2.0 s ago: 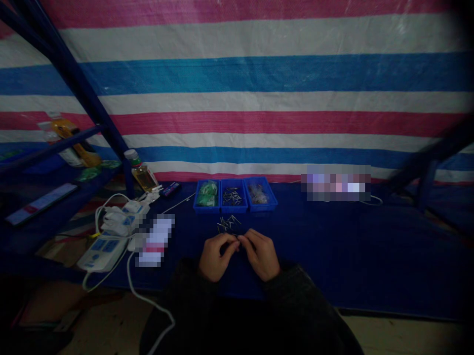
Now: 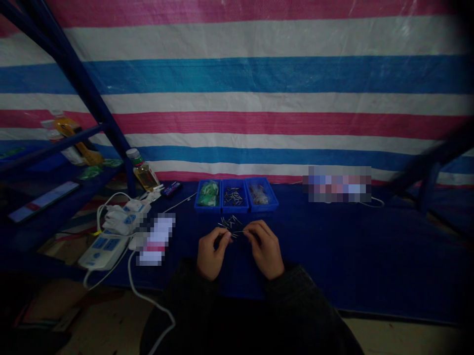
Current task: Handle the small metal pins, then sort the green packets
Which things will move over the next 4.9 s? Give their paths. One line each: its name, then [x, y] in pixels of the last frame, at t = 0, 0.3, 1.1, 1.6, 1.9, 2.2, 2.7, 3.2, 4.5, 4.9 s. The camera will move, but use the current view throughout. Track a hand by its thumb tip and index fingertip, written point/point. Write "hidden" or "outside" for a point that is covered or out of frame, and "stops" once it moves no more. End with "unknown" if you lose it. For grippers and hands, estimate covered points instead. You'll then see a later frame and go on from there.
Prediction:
small metal pin: [239, 232] [239, 196] hidden hidden hidden hidden hidden hidden hidden hidden
right hand: [248, 230]/[243, 233] [244, 199]/[240, 198] [239, 237]/[238, 236] [243, 235]/[241, 238] [241, 235]/[239, 238] [245, 232]/[242, 235] [243, 236]/[239, 240] stops

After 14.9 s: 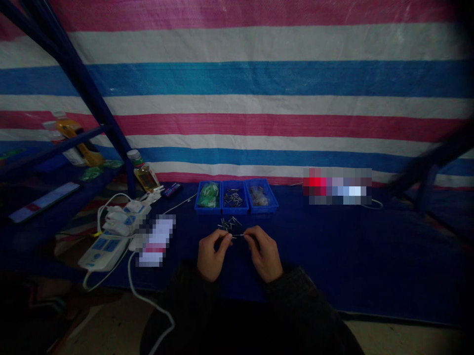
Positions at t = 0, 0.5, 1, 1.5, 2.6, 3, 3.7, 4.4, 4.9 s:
left hand: [231, 236]/[232, 243] [232, 237]/[234, 245] [236, 239]/[237, 248] [238, 242]/[240, 252] [226, 233]/[229, 238] [221, 231]/[224, 234] [225, 233]/[226, 228] [235, 239]/[238, 245] [235, 239]/[238, 246]
right hand: [247, 236]/[243, 239] [247, 237]/[241, 240] [244, 239]/[240, 244] [242, 240]/[246, 254] [243, 204]/[243, 195] [237, 238]/[235, 237] [243, 233]/[239, 234] [242, 240]/[235, 241] [242, 239]/[237, 243]

